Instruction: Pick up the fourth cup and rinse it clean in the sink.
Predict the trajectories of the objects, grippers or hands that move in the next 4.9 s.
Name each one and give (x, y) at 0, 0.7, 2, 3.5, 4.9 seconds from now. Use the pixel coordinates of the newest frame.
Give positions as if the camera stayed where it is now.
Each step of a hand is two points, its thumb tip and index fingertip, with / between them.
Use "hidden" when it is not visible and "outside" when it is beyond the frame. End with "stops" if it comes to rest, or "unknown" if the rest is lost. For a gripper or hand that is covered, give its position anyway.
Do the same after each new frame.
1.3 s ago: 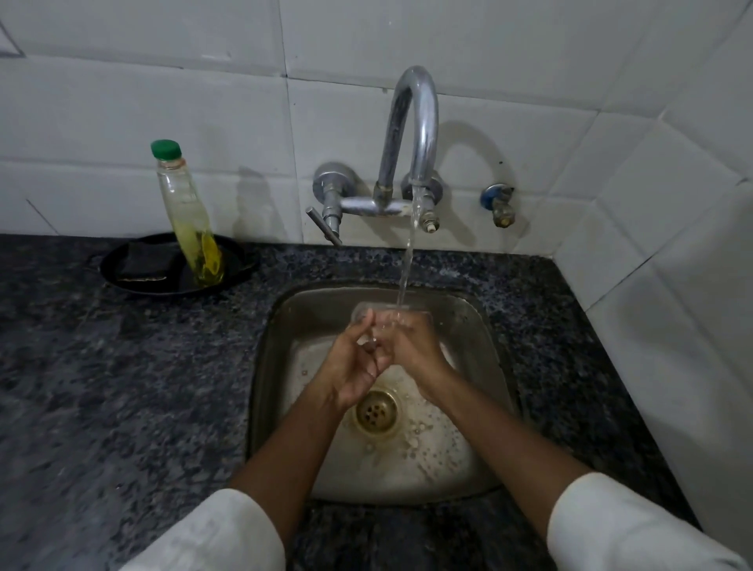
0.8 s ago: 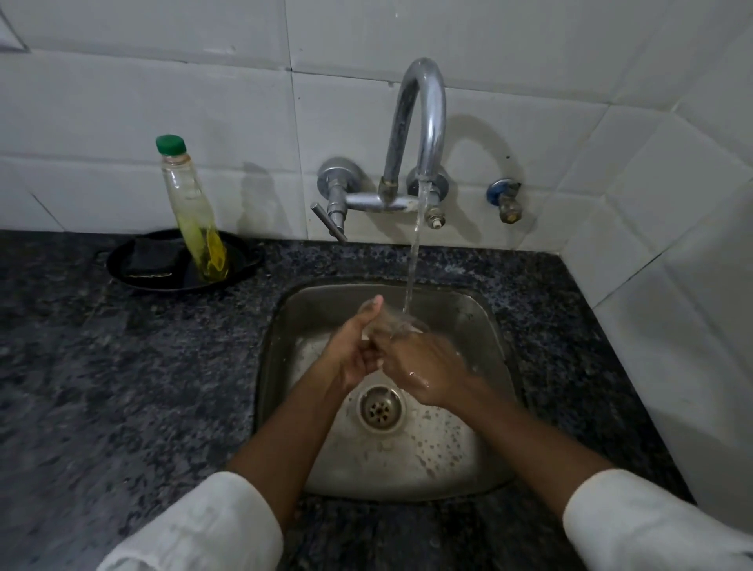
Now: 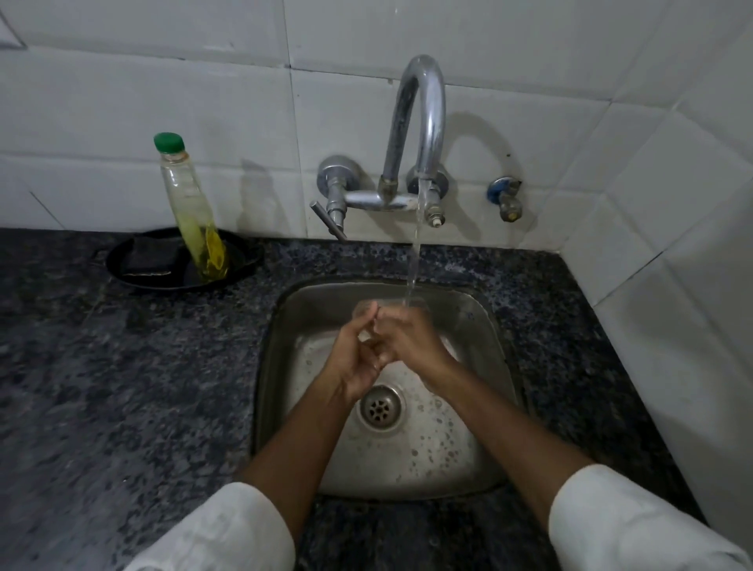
clear drinking glass: (376, 323) (393, 325) (408, 327) (401, 330) (268, 308)
left hand: (381, 307)/(401, 320) (423, 340)/(391, 306) (436, 350)/(411, 319) (408, 363)/(397, 322) (293, 322)/(277, 273)
right hand: (372, 328)/(366, 334) (410, 336)/(397, 337) (406, 300)/(412, 323) (404, 295)/(407, 321) (327, 211)/(325, 249)

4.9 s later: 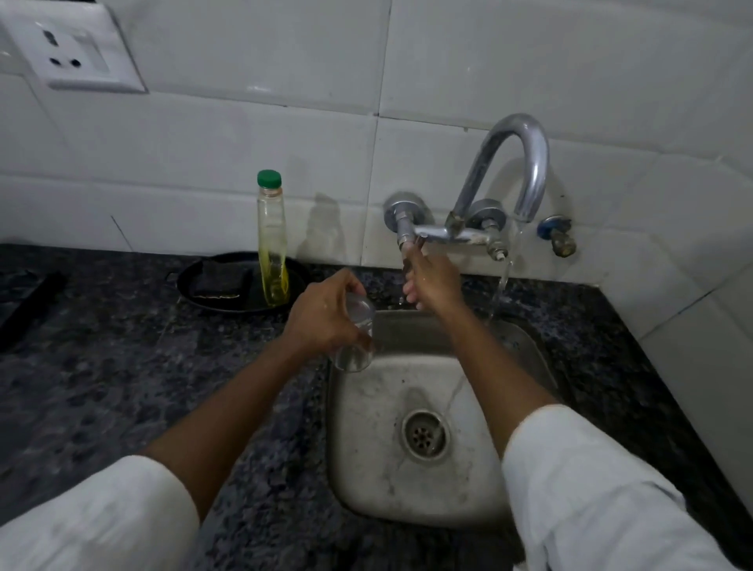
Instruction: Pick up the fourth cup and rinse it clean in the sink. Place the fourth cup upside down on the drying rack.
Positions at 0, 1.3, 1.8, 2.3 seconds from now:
clear drinking glass: (353, 333) (160, 352) outside outside
chrome tap lever handle: (408, 261) (369, 271) hidden hidden
left hand: (376, 347)/(361, 300) (48, 391)/(57, 373) outside outside
right hand: (408, 243)/(403, 279) (124, 382)/(153, 306) outside outside

